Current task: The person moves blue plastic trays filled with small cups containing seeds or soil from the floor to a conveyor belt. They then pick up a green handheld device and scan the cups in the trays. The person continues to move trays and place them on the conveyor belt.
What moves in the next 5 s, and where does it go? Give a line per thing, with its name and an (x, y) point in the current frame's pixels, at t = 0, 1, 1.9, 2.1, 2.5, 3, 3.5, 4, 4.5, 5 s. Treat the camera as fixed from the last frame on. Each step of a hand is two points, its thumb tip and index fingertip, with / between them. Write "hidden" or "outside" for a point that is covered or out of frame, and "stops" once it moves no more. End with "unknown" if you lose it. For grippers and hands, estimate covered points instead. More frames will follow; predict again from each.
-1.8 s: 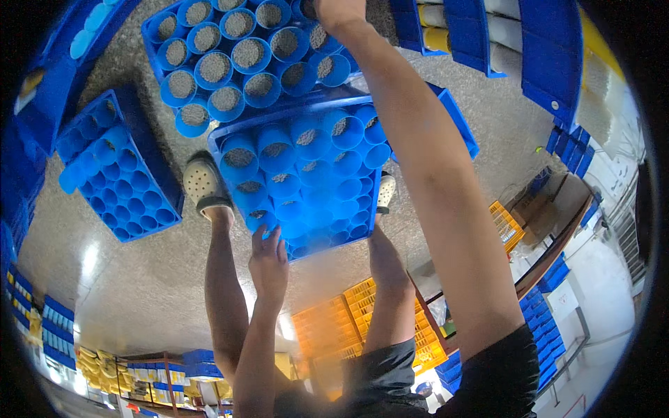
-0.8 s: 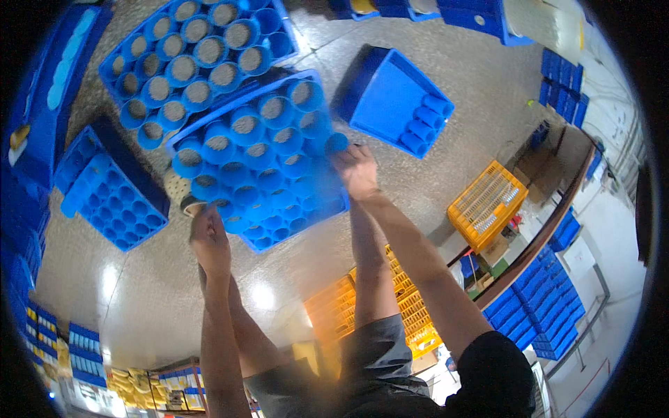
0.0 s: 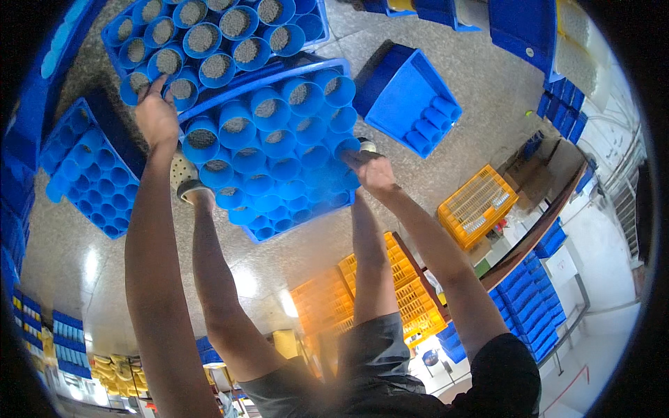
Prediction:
bunch of blue cups: (159, 89) (262, 258) (275, 226) (272, 227) (274, 228) (272, 229) (266, 230) (274, 231) (264, 230) (262, 231)
bunch of blue cups: (232, 57) (223, 59) (313, 208) (310, 203) stops
bunch of blue cups: hidden hidden hidden hidden (295, 38) (352, 58) (355, 193) (352, 182) (346, 188) (341, 192)
left hand: (169, 89)/(164, 73) (270, 282)/(263, 269) (277, 234)/(270, 217) (281, 235)/(277, 218) (278, 237)/(277, 221) (277, 235)/(274, 220) (268, 237)/(262, 220) (279, 234)/(270, 224) (275, 229)/(267, 226) (275, 233)/(263, 225)
right hand: (353, 167)/(349, 158) (228, 54)/(223, 48) (324, 214)/(311, 200) (318, 209)/(309, 197) (303, 54)/(296, 44) (378, 75)/(374, 63) (369, 201)/(365, 196) (364, 190)/(364, 189) (349, 197)/(348, 195) (343, 195)/(346, 187)

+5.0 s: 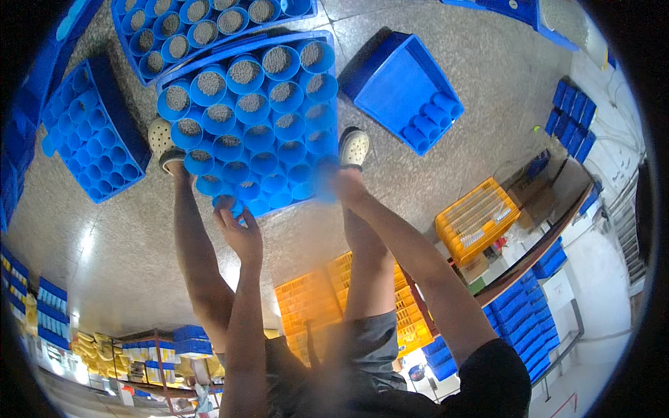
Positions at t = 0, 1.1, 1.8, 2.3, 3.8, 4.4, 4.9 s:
bunch of blue cups: (230, 203) (211, 196) (211, 196) hidden hidden hidden hidden
large bunch of filled blue cups: (178, 13) (180, 2) (126, 27) (232, 115) stops
bunch of blue cups: hidden hidden hidden (150, 53) (127, 218) (214, 205) (226, 192)
bunch of blue cups: hidden hidden hidden (216, 16) (204, 32) (305, 182) (289, 177)
left hand: (245, 208)/(233, 198) (145, 28)/(135, 7) (123, 65)/(100, 28) (210, 162)/(200, 122) (128, 248)/(135, 256) (219, 212)/(214, 221) (236, 197)/(229, 208)
right hand: (327, 182)/(332, 175) (222, 9)/outside (166, 2)/outside (293, 142)/(276, 93) (224, 34)/(240, 29) (318, 195)/(320, 187) (290, 181)/(304, 179)

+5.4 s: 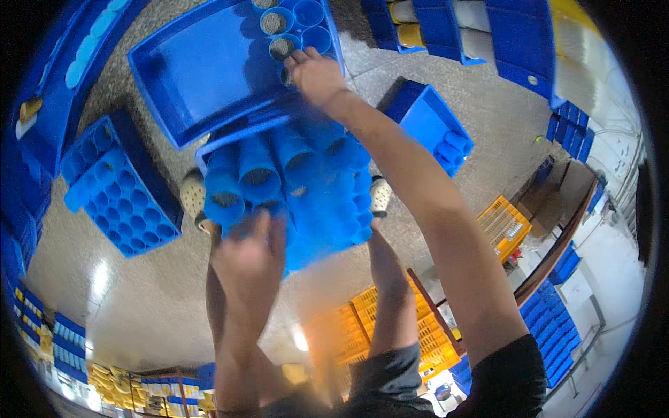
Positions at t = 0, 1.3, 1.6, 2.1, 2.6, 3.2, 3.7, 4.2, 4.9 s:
blue plastic tray: (230, 65) (230, 65) (230, 65) (221, 56) (82, 126) (370, 335) (448, 346) (525, 286) (478, 203)
bunch of blue cups: (282, 47) (364, 194) (392, 193) hidden hidden hidden hidden hidden hidden
left hand: (280, 220)/(268, 229) (357, 154)/(357, 151) (260, 92)/(240, 81) (141, 104)/(139, 109) (44, 312)/(42, 308) outside/(300, 412) (380, 406)/(367, 406) (500, 333)/(490, 338) (481, 271)/(471, 260)
right hand: (293, 71)/(290, 62) (374, 215)/(370, 209) (397, 189)/(398, 186) (367, 95)/(367, 86) (416, 226)/(413, 225) (431, 298)/(429, 294) (460, 350)/(453, 342) (502, 302)/(493, 298) (452, 239)/(447, 231)

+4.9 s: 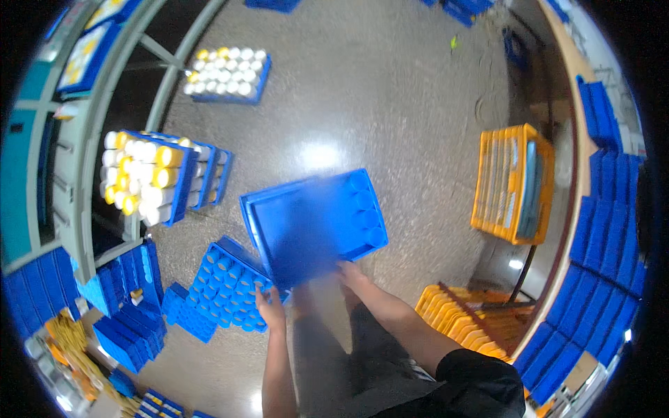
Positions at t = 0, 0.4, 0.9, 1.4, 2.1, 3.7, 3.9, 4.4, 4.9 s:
blue plastic tray: (314, 227) (285, 213) (286, 211) (293, 189) (376, 86) (400, 65) stops
blue plastic tray with four empty cups: (249, 214) (247, 202) (246, 188) (245, 176) (340, 89) (386, 83) stops
left hand: (275, 289)/(258, 286) (262, 303)/(257, 303) (300, 304)/(287, 303) (292, 308)/(278, 301) (327, 272)/(308, 273) (313, 380)/(313, 377) (306, 388)/(306, 383) (304, 400)/(308, 394) (286, 394)/(289, 388)
right hand: (336, 261)/(335, 257) (293, 245)/(294, 249) (297, 243)/(298, 243) (300, 223)/(301, 221) (386, 104)/(382, 105) (276, 298)/(281, 284) (278, 335)/(284, 322) (271, 376)/(273, 363) (251, 373)/(250, 362)

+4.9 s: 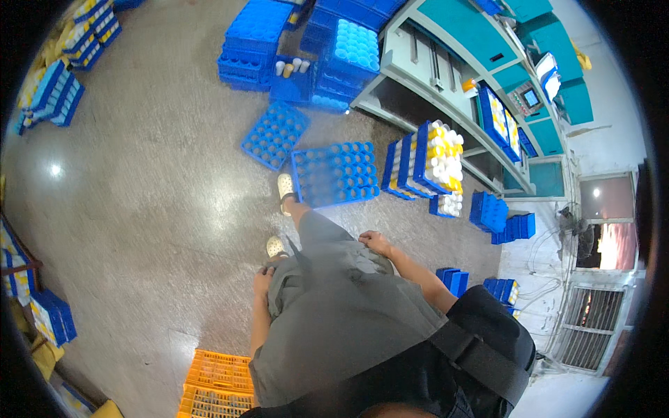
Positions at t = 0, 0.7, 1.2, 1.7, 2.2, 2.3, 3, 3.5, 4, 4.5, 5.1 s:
blue tray for white and yellow cups: (493, 115) (493, 115) (493, 115) (493, 115) (493, 115) (493, 115) (494, 130) (482, 151) (480, 131) (475, 119) (465, 125)
left hand: (272, 267)/(266, 267) (274, 233)/(269, 232) (350, 234)/(342, 232) (436, 222)/(427, 220) (485, 165)/(480, 164) (488, 152)/(485, 153) (500, 142)/(494, 143) (499, 165)/(495, 167) (496, 148)/(493, 150) (497, 138)/(491, 142) (487, 125)/(488, 117)
right hand: (359, 239)/(360, 237) (360, 253)/(361, 255) (395, 276)/(395, 275) (451, 252)/(448, 251) (490, 245)/(488, 248) (499, 238)/(493, 237) (515, 165)/(513, 163) (500, 143)/(496, 143) (507, 145)/(506, 140) (506, 131)/(507, 124) (497, 131)/(495, 124)

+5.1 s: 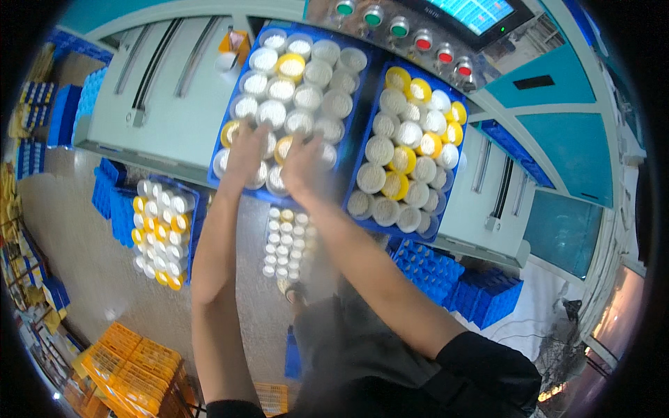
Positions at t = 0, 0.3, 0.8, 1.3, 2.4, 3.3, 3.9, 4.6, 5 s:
bunch of white and yellow cups: (274, 148) (270, 179) (287, 294) (286, 269) stops
left hand: (255, 149)/(266, 122) (248, 179)/(260, 153) (281, 302)/(284, 288) (270, 278)/(274, 264) (274, 252)/(271, 245) (272, 252)/(269, 247) (260, 264)/(261, 260) (284, 71)/(298, 49) (280, 84)/(293, 54)
right hand: (294, 163)/(298, 136) (298, 188)/(307, 154) (306, 307)/(309, 288) (301, 282)/(303, 265) (302, 273)/(304, 262) (301, 272)/(301, 265) (298, 278)/(297, 272) (315, 92)/(329, 57) (313, 94)/(322, 63)

